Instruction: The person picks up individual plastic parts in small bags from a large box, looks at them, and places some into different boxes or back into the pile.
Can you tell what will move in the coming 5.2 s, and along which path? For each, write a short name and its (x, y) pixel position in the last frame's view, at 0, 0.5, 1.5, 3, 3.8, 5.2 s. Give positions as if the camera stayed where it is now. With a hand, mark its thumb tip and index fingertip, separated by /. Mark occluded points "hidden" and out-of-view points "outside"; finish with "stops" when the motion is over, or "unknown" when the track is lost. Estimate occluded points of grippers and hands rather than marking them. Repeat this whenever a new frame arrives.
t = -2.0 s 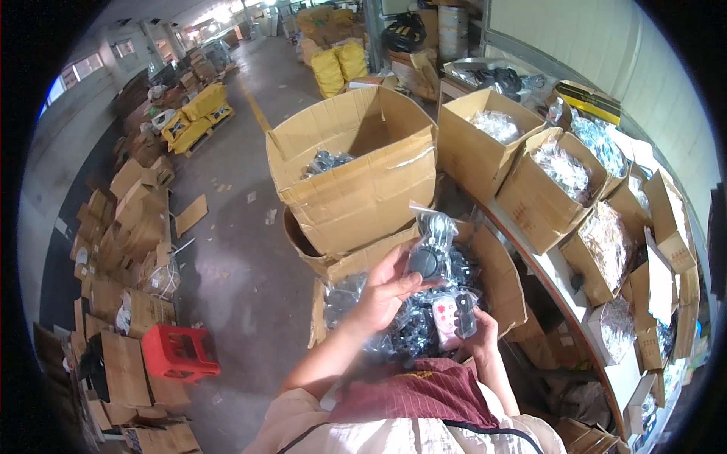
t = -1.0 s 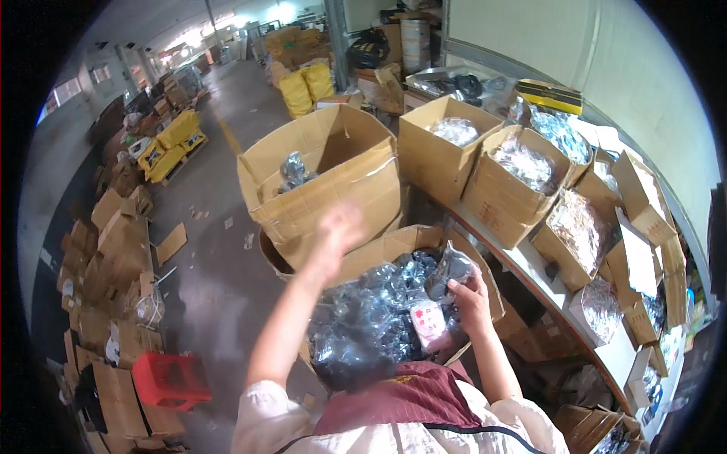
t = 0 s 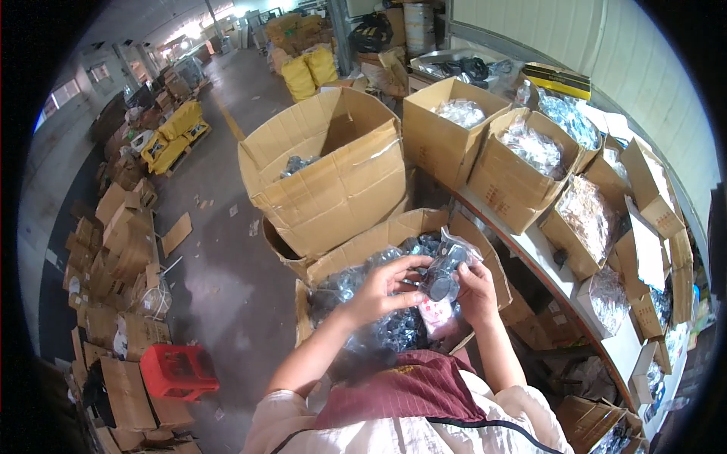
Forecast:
black plastic part in clear bag: (445, 269) (436, 262) (371, 254) hidden hidden hidden
left hand: (423, 300)/(429, 260) (417, 281)/(419, 259) (355, 236)/(377, 237) (404, 294)/(409, 287) (391, 287)/(402, 284) (398, 298)/(400, 284)
right hand: (463, 266)/(455, 252) (440, 274)/(444, 248) (438, 261)/(441, 253) (425, 284)/(413, 261) (421, 289)/(423, 279) (433, 276)/(426, 277)

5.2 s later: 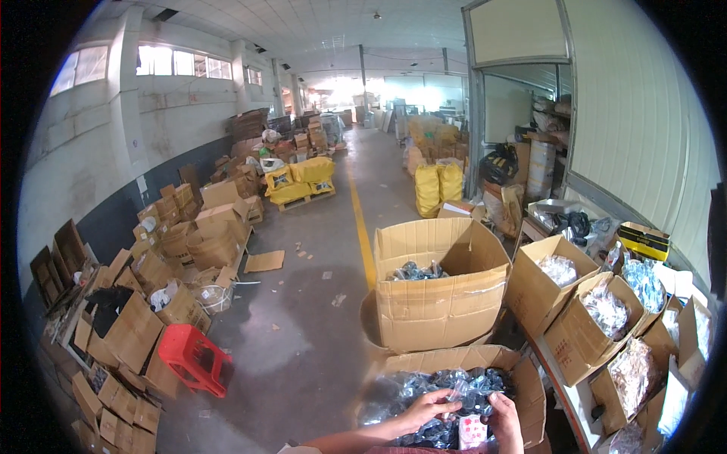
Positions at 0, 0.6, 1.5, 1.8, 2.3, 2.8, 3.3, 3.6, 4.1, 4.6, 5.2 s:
black plastic part in clear bag: (473, 402) (469, 396) (462, 397) (462, 395) (459, 396) (459, 401) (463, 404) stops
left hand: (458, 405)/(462, 397) (449, 400)/(451, 404) (444, 400)/(446, 401) (443, 399)/(446, 401) (444, 401)/(443, 404) (445, 401)/(445, 405) (448, 403)/(447, 405) stops
right hand: (492, 398)/(485, 398) (492, 394)/(478, 402) (484, 399)/(474, 399) (483, 401)/(481, 391) (474, 410)/(476, 394) (472, 410)/(474, 397) (479, 413)/(476, 400) (482, 413)/(476, 400) (485, 411)/(476, 401) (485, 408)/(476, 404) (483, 417)/(477, 403)

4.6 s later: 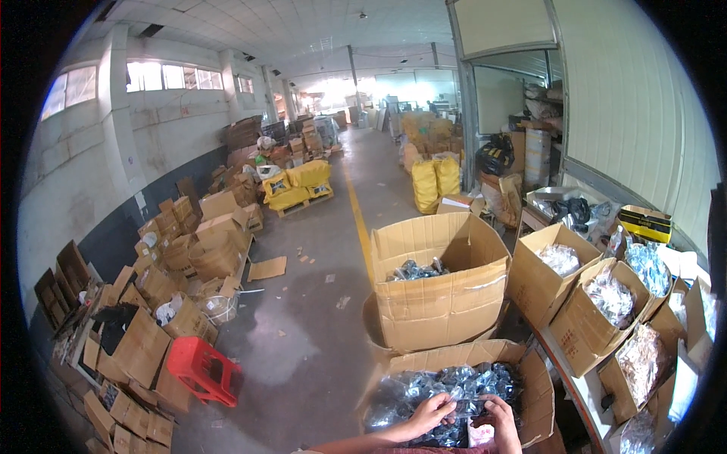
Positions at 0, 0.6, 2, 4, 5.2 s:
black plastic part in clear bag: hidden hidden hidden (508, 447) (476, 396)
left hand: (455, 404)/(454, 408) (453, 405)/(455, 407) (459, 405)/(461, 408) (411, 421)/(417, 421) (458, 397)/(465, 384)
right hand: (491, 405)/(482, 401) (490, 413)/(483, 400) (481, 412)/(485, 398) (499, 445)/(503, 444) (495, 408)/(491, 396)

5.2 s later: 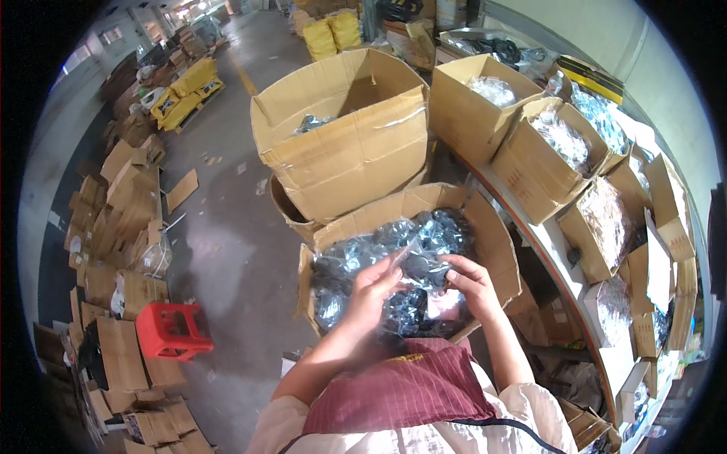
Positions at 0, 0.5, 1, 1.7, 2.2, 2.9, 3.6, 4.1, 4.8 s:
black plastic part in clear bag: (423, 264) (419, 278) (315, 95) hidden hidden hidden hidden hidden hidden
black plastic part in clear bag: hidden hidden (472, 310) (499, 365) hidden hidden hidden hidden hidden
black plastic part in clear bag: hidden hidden hidden hidden hidden (426, 256) (430, 241) (413, 227) (372, 195)
left hand: (399, 271)/(404, 251) (403, 262)/(411, 259) (339, 174)/(355, 165) (376, 332)/(376, 301) (387, 311)/(380, 285) (401, 249)/(405, 239) (407, 259)/(402, 218) (392, 233)/(385, 214) (349, 235)/(341, 214)
right hand: (449, 276)/(440, 260) (447, 264)/(435, 262) (464, 287)/(467, 280) (512, 372)/(514, 368) (524, 319)/(526, 311) (429, 277)/(433, 244) (447, 258)/(456, 220) (446, 236)/(444, 208) (410, 204)/(401, 168)

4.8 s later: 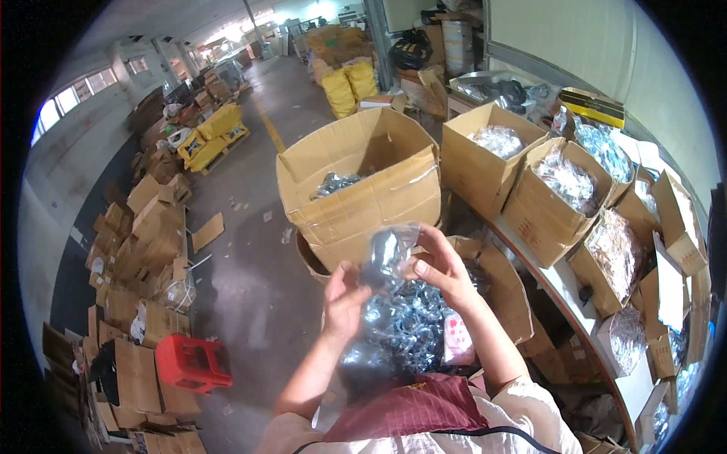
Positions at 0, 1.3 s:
left hand: (368, 290)/(361, 272) (374, 341)/(379, 337)
right hand: (420, 264)/(413, 231) (435, 352)/(431, 342)

